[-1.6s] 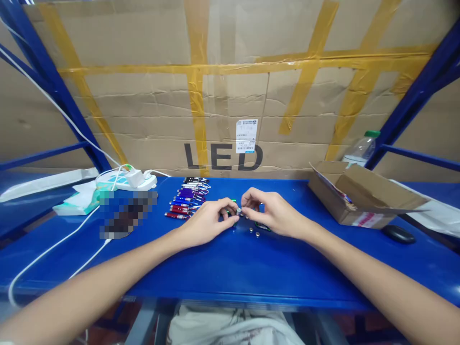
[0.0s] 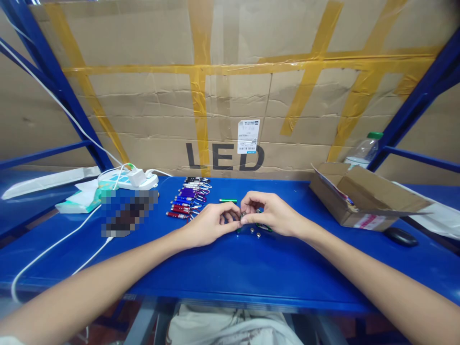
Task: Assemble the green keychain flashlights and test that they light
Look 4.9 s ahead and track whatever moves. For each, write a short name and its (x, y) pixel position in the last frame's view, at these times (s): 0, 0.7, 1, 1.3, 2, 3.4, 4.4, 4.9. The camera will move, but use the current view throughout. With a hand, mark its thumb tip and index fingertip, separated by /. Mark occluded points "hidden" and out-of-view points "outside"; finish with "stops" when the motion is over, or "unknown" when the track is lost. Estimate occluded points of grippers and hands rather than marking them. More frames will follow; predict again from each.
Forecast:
green flashlight body: (237, 219) (235, 219) (231, 211) (230, 212) (231, 217) (228, 207) (228, 211) (228, 211)
left hand: (244, 224)/(242, 222) (243, 222)/(240, 219) (241, 216)/(241, 212) (238, 215)/(241, 211) (237, 221)/(239, 218) (235, 210)/(236, 207) stops
right hand: (239, 221)/(246, 215) (234, 221)/(247, 216) (245, 205)/(251, 206) (247, 215)/(253, 220) (249, 217)/(251, 221) (253, 224)/(250, 223) (247, 224)/(250, 226) (244, 230)/(249, 231)

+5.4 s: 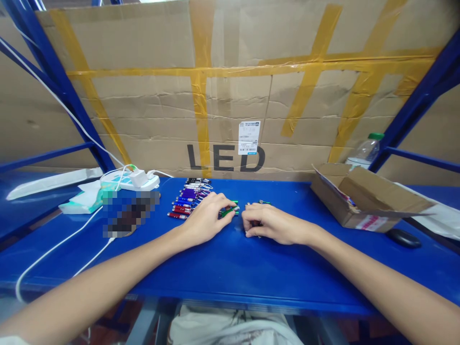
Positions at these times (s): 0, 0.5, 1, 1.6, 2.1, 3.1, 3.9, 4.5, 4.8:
right hand: (244, 235)/(253, 235) (247, 243)/(256, 240) (252, 232)/(258, 231) (252, 231)/(259, 230) (249, 224)/(253, 224) (248, 217)/(246, 220) (246, 226)/(248, 232) (247, 233)/(253, 236) (250, 230)/(259, 234)

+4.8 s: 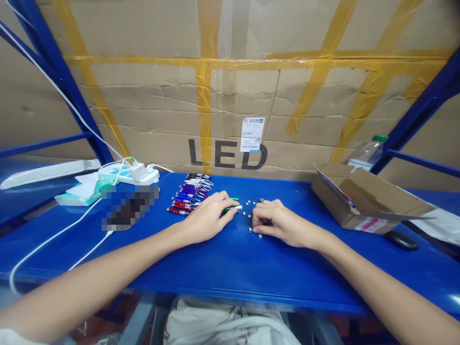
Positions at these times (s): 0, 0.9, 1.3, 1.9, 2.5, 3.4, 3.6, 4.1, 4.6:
silver button battery: (260, 236) (256, 229) (255, 228) (256, 227) hidden hidden hidden hidden hidden
left hand: (237, 210)/(241, 207) (238, 210)/(238, 209) (238, 210)/(238, 208) (238, 210)/(238, 208) (238, 211)/(238, 208) (238, 211)/(238, 208) (238, 210)/(239, 208) (240, 208)/(236, 205) (246, 218)/(245, 216)
right hand: (251, 228)/(259, 232) (261, 236)/(267, 237) (256, 228)/(259, 229) (256, 228)/(260, 230) (254, 227)/(257, 227) (251, 228)/(255, 230) (251, 229)/(255, 230) (258, 220)/(253, 221) (260, 213)/(255, 215)

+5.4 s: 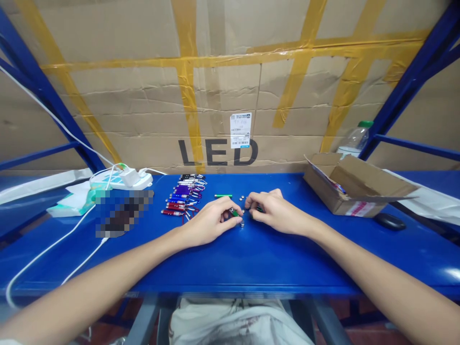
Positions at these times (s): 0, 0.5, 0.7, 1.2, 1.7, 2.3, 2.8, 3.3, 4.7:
green flashlight body: (234, 213) (234, 210) (232, 208) (228, 208) (229, 205) stops
left hand: (242, 219)/(243, 217) (240, 216)/(240, 212) (239, 213)/(236, 210) (237, 212)/(232, 210) (235, 209)/(234, 209) (234, 206)/(232, 208) stops
right hand: (254, 210)/(249, 212) (249, 222)/(248, 222) (247, 226)/(248, 222) (251, 224)/(252, 226) (245, 223)/(247, 224) (245, 221)/(240, 221) (248, 225)/(249, 225) (244, 225)/(246, 224) (243, 227)/(245, 226)

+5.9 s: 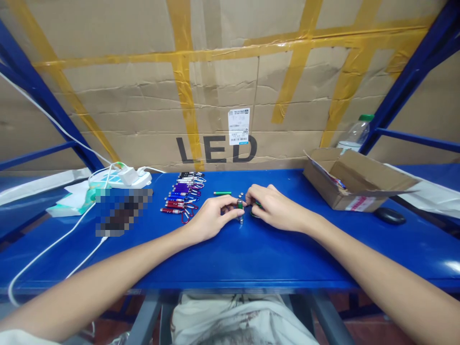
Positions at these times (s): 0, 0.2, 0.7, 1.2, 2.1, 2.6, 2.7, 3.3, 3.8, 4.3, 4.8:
green flashlight body: (240, 209) (241, 210) (241, 213) (236, 211) (233, 214) (229, 215) (228, 215) (231, 209) (230, 203) stops
left hand: (244, 211)/(245, 209) (245, 213)/(246, 211) (246, 216)/(246, 214) (241, 216)/(242, 213) (235, 218)/(236, 215) (230, 219)/(232, 216) (230, 220)/(232, 216) (236, 214)/(237, 210) (234, 204)/(231, 195) (233, 201)/(228, 193) (235, 206)/(236, 207)
right hand: (254, 205)/(252, 207) (254, 205)/(252, 207) (255, 208)/(252, 210) (248, 218)/(248, 220) (241, 219)/(244, 219) (238, 216)/(243, 219) (238, 216)/(243, 219) (238, 204)/(243, 208) (250, 193)/(252, 198) (249, 212)/(259, 214) (243, 197)/(249, 202)

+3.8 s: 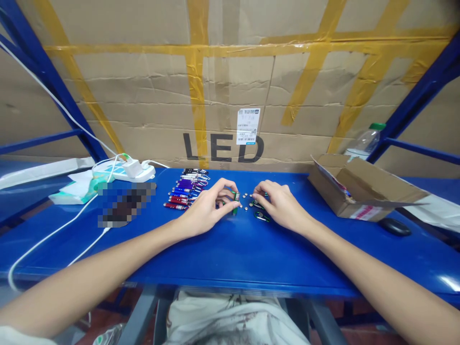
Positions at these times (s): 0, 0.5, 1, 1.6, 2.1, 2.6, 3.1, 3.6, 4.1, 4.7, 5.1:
green flashlight body: (236, 202) (234, 201) (234, 201) (236, 206) (234, 211) (234, 205) (233, 207) (230, 205) (234, 210) (233, 204) (235, 209)
green flashlight end cap: hidden (255, 204) (250, 202) (246, 204) (244, 207) (244, 206) (243, 206) (243, 205) (243, 210) (243, 204) (243, 210)
left hand: (241, 204)/(237, 194) (240, 201)/(234, 192) (241, 206)/(241, 207) (239, 208)/(244, 208) (244, 203)/(239, 222) (237, 210)/(237, 206) (238, 210)/(236, 210) (240, 205)/(239, 209) (237, 214)/(236, 215) (239, 206)/(239, 208) (238, 213)/(238, 213)
right hand: (255, 194)/(256, 199) (253, 213)/(264, 216) (250, 197)/(255, 203) (248, 203)/(249, 205) (250, 204)/(248, 208) (241, 205)/(245, 208) (241, 205)/(247, 215) (249, 207)/(242, 210) (242, 210)/(249, 215) (244, 203)/(247, 210) (242, 209)/(248, 215)

